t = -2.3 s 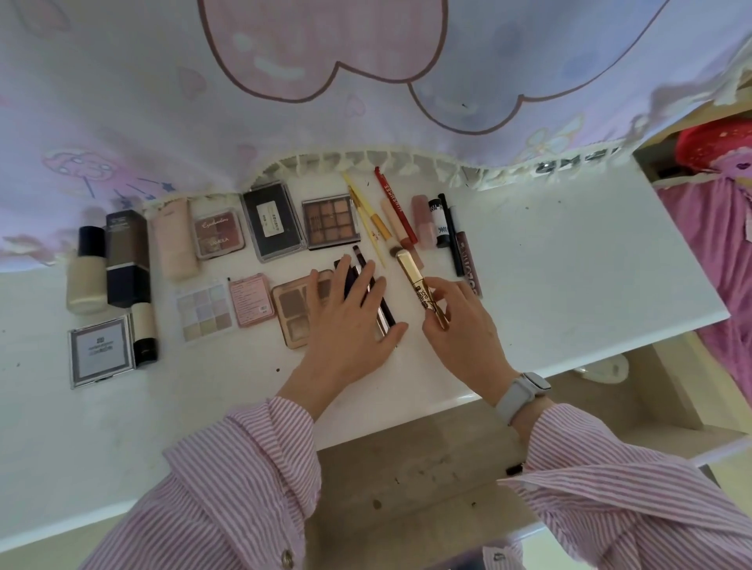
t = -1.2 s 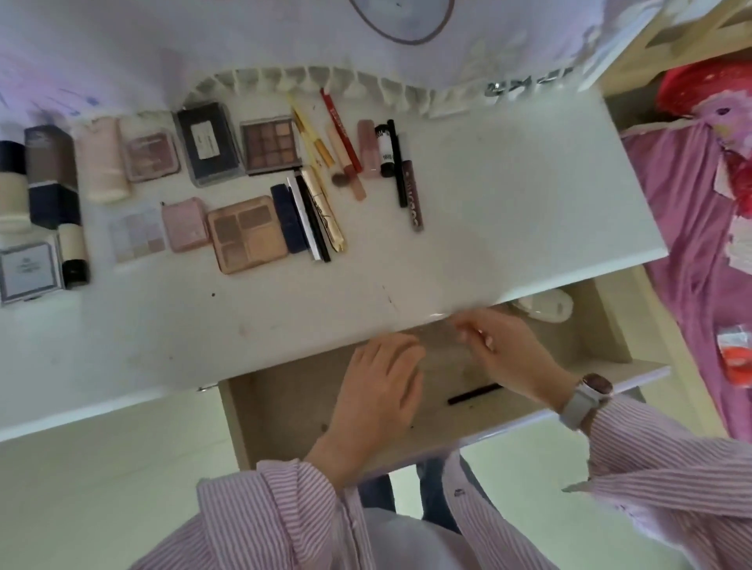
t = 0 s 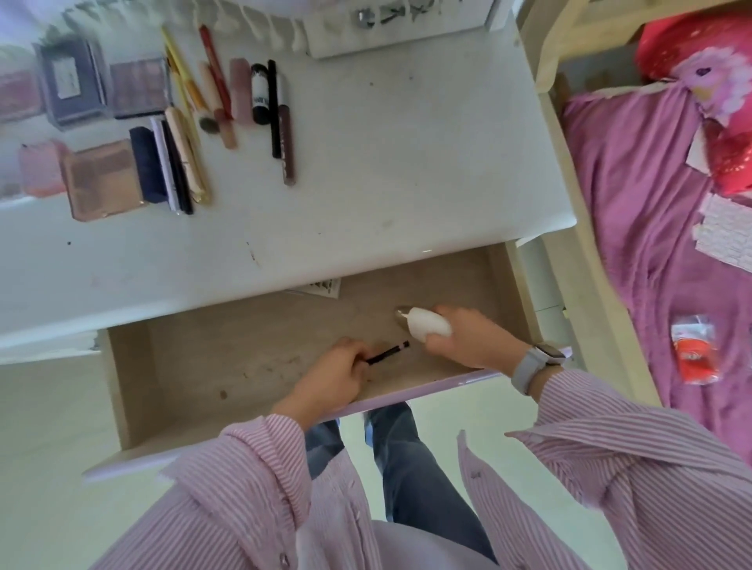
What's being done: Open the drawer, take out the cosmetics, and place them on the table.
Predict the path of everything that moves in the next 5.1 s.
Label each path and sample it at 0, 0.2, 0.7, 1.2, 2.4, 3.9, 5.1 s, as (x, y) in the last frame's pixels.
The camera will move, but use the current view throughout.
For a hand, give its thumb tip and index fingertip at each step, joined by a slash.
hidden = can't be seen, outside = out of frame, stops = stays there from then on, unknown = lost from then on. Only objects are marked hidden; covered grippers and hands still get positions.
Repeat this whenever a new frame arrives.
thin black makeup brush: (376, 358) (329, 331) (254, 191) (258, 185) (265, 185) stops
white oval bottle: (425, 324) (404, 312) (333, 164) (315, 146) hidden (324, 144) (324, 144)
false eyelash tray: (320, 288) (320, 288) (320, 288) (320, 288) (312, 307) (308, 336) (453, 153)
small clear square case: hidden hidden hidden hidden (213, 285) (254, 369) (347, 189)
left hand: (366, 358)/(376, 355) (329, 342)/(335, 334) (249, 185)/(241, 179) (261, 199)/(251, 173) (284, 355)/(266, 320) (260, 365)/(252, 343) (346, 185)/(342, 163)
right hand: (422, 336)/(424, 318) (406, 313)/(412, 307) (332, 171)/(345, 170) (344, 166)/(349, 151) (337, 342)/(341, 327) (327, 349)/(324, 309) (499, 159)/(499, 139)

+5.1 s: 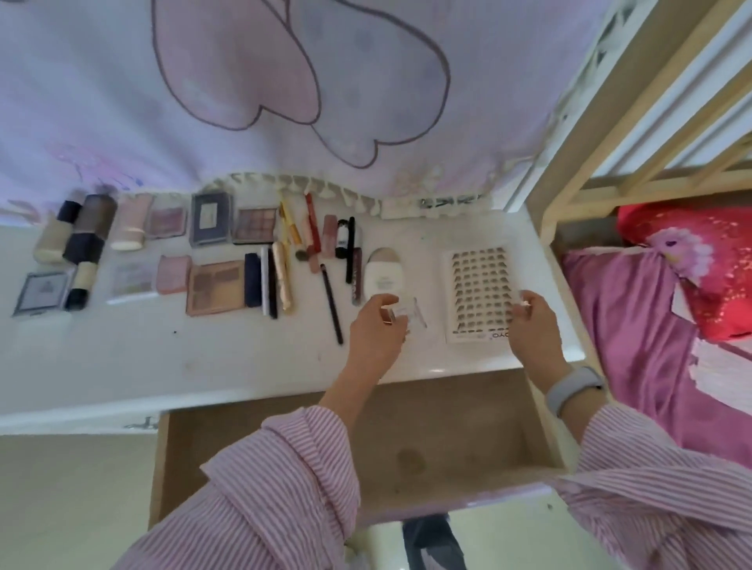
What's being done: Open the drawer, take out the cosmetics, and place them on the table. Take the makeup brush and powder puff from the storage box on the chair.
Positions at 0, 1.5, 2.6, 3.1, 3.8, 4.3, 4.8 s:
false eyelash tray: (482, 293) (482, 249) (482, 249) (482, 249) hidden hidden hidden
small clear square case: (403, 314) (435, 252) (435, 252) (435, 252) hidden hidden hidden
wooden drawer with lilac front: (376, 447) (376, 447) (355, 409) (350, 395) hidden hidden hidden
left hand: (403, 311)/(400, 294) (404, 383)/(405, 367) (284, 450)/(266, 371) (272, 402)/(270, 373) unknown
right hand: (519, 302)/(517, 287) (463, 394)/(448, 387) (418, 433)/(412, 353) (416, 389)/(415, 355) unknown

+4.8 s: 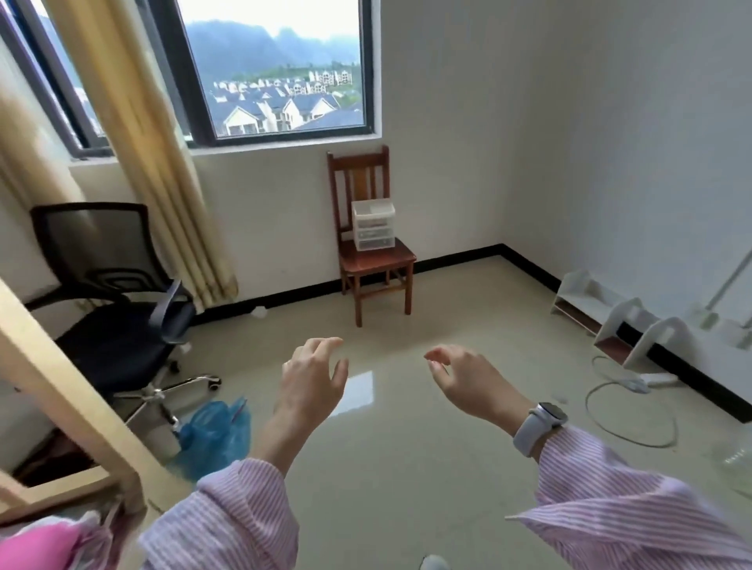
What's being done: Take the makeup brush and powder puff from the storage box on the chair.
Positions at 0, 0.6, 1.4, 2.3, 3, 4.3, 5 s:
yellow makeup brush: hidden hidden hidden hidden (378, 224) (380, 228) (393, 224)
left hand: (344, 354)/(339, 337) (343, 244)/(338, 240) (361, 201)/(359, 199) (365, 217)/(363, 219) (366, 227)/(366, 230) (370, 229)/(365, 228) (373, 237)/(370, 230)
right hand: (431, 358)/(424, 351) (397, 234)/(391, 236) (392, 200)/(388, 203) (379, 233)/(378, 229) (383, 225)/(382, 227) (391, 225)/(387, 227) (398, 225)/(397, 225)

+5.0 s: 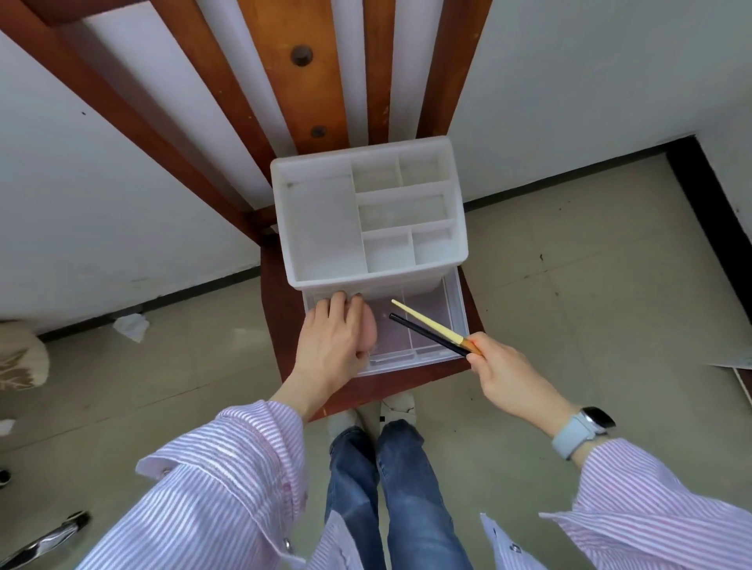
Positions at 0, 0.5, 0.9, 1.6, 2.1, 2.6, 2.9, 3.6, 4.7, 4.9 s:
clear plastic drawer: (394, 323) (394, 323) (394, 323) (390, 329) (372, 286) (378, 282) stops
clear plastic drawer: (367, 297) (367, 297) (367, 297) (367, 297) (367, 297) (375, 294) (380, 307) (380, 328) stops
yellow makeup brush: (444, 330) (378, 314) (303, 361) (266, 408) (274, 400) (290, 414) (288, 415) (304, 412) (280, 414) (277, 416)
black cosmetic pencil: (437, 338) (368, 326) (300, 378) (270, 423) (279, 416) (293, 428) (290, 430) (307, 426) (281, 428) (277, 430)
pink powder puff: (363, 327) (298, 388) (207, 434) (186, 448) (203, 426) (252, 419) (253, 420) (270, 413) (218, 412) (208, 418)
round white-lidded powder jar: hidden hidden hidden hidden hidden hidden (310, 340) (310, 340) (300, 339) (286, 346)
left hand: (360, 367)/(349, 309) (341, 352)/(328, 347) (287, 348)/(293, 345) (250, 379)/(255, 368) (257, 375)/(259, 364) (278, 390)/(280, 379) (278, 390)/(279, 381) (295, 389)/(297, 377) (270, 392)/(270, 379) (268, 393)/(268, 381)
right hand: (465, 352)/(460, 352) (390, 355)/(378, 334) (338, 383)/(337, 380) (390, 354)/(391, 364) (385, 304)/(372, 281) (378, 297)/(372, 287) (379, 314)/(374, 313) (393, 325)/(397, 323) (346, 343)/(369, 301) (350, 345)/(379, 302)

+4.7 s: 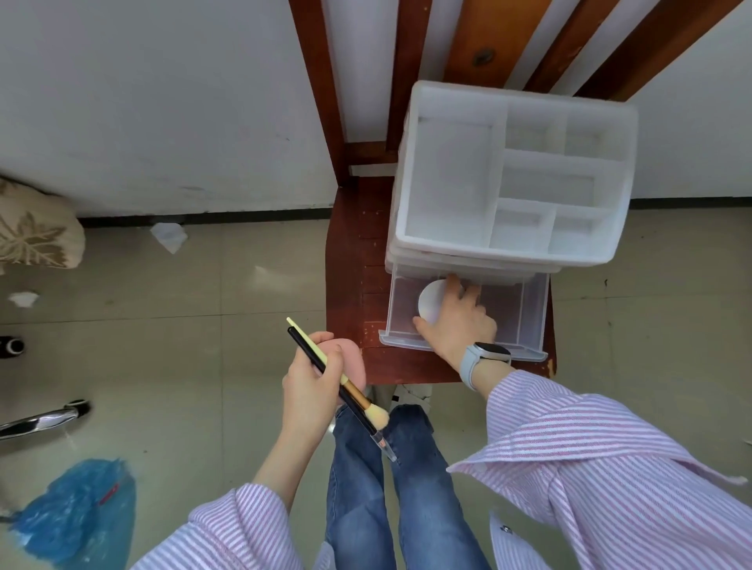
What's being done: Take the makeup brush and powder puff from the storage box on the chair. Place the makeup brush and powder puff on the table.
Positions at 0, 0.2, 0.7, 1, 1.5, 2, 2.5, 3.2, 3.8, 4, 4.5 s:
clear plastic drawer: (468, 313) (468, 313) (468, 313) (473, 292) (470, 269) hidden hidden hidden hidden hidden hidden
yellow makeup brush: (338, 374) (336, 375) (351, 384) (353, 385) (347, 372) (649, 425) hidden hidden hidden hidden hidden
black cosmetic pencil: (341, 390) (337, 391) (350, 401) (352, 402) (347, 389) (622, 456) hidden hidden hidden hidden hidden
pink powder puff: (343, 365) (341, 366) (353, 373) (352, 375) (348, 361) (551, 338) hidden hidden hidden hidden hidden
round white-lidded powder jar: (437, 302) (445, 307) (461, 412) (469, 343) (472, 310) hidden hidden hidden hidden hidden hidden
left hand: (333, 346)/(336, 333) (331, 348)/(334, 334) (351, 358)/(354, 344) (352, 358)/(357, 344) (344, 345)/(349, 329) (742, 360)/(725, 351) unknown
right hand: (415, 316)/(452, 279) (426, 321)/(468, 283) (445, 431)/(449, 379) (440, 355)/(458, 312) (436, 325)/(463, 285) outside unknown

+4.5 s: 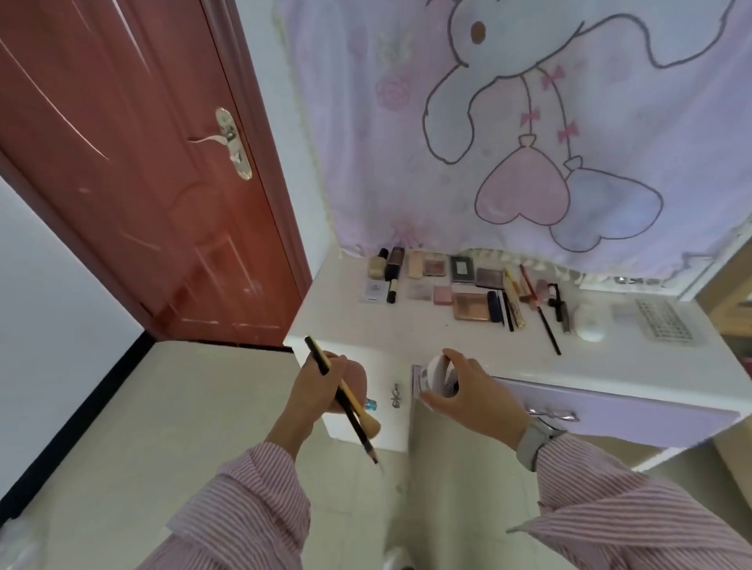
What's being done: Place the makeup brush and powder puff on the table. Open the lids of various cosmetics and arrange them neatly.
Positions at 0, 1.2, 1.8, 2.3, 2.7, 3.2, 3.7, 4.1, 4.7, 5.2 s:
yellow makeup brush: (345, 389) hidden (391, 203) (441, 235) (433, 221) (450, 232) (441, 230) (438, 228) (409, 203) (409, 203)
black cosmetic pencil: (344, 402) (359, 219) (390, 203) (438, 234) (429, 220) (446, 229) (438, 228) (434, 227) (404, 200) (404, 200)
pink powder puff: (350, 384) (378, 310) (373, 301) stops
round white-lidded powder jar: (439, 376) (406, 299) (407, 287) stops
small pale tube with black ends: hidden (434, 316) (426, 304) (434, 309) (434, 309) (434, 309) (434, 309) (434, 309) (431, 286) (385, 208)
left hand: (345, 357)/(340, 361) (365, 287)/(365, 293) (399, 276)/(401, 287) (415, 295)/(416, 285) (421, 332)/(425, 311) (449, 318)/(449, 296) (439, 313)/(436, 300) (421, 304)/(421, 292) (402, 291)/(402, 288) (383, 214)/(383, 214)
right hand: (417, 389)/(441, 346) (416, 311)/(433, 295) (420, 301)/(420, 298) (466, 322)/(466, 326) (452, 311)/(454, 306) (468, 320)/(473, 314) (446, 327)/(450, 311) (442, 323)/(448, 316) (429, 288)/(438, 275) (396, 199)/(395, 210)

